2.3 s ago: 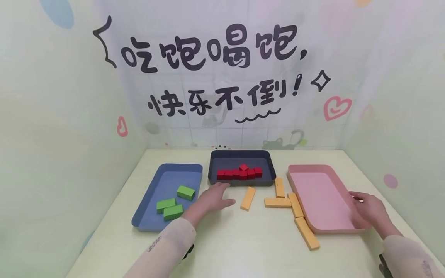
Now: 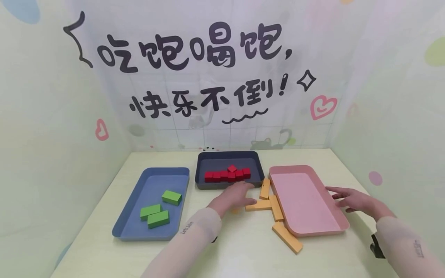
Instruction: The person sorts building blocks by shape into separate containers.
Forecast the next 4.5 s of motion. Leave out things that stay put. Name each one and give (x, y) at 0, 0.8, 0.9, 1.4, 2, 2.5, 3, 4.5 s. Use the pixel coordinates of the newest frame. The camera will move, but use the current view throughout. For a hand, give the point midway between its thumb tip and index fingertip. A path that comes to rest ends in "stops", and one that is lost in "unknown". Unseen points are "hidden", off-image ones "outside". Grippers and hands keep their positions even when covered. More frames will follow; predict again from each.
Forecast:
yellow plank block with dark spot: (265, 188) (265, 188) (265, 188) (265, 187) (261, 188) (282, 189) (310, 213) (305, 222)
left hand: (249, 194) (255, 192) (255, 192) (257, 195) (251, 196) (270, 193) (295, 217) (193, 177)

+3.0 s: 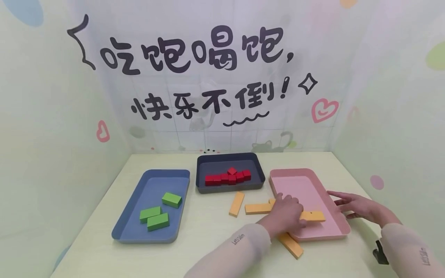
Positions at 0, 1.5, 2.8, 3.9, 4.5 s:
yellow plank block with dark spot: (311, 216) (306, 226) stops
yellow plank block: (289, 242) (289, 242) (289, 242) (280, 239) (304, 201)
left hand: (296, 220) (194, 179) stops
right hand: (325, 200) (325, 200) (287, 238) (282, 240) (305, 203)

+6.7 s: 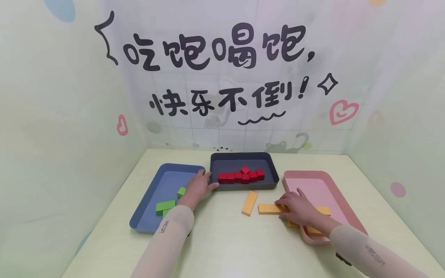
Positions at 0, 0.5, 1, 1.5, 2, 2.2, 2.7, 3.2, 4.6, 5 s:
yellow plank block: (271, 208) (270, 209) (284, 191) (310, 191) (309, 197) stops
yellow plank block: (290, 215) (290, 215) (290, 215) (290, 215) (290, 215) (290, 215) (290, 215) (290, 214) (312, 182) (309, 187)
right hand: (271, 210) (270, 208) (284, 192) (309, 193) (298, 191) (291, 192) (277, 205) (277, 213) (302, 174) (307, 172)

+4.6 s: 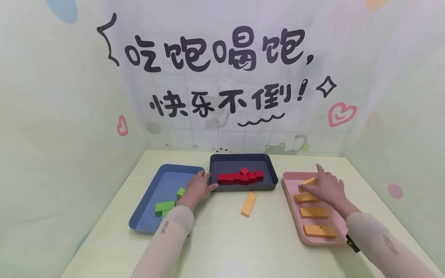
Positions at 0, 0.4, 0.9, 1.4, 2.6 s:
right hand: (301, 175) (306, 173) (282, 177) (250, 199) unknown

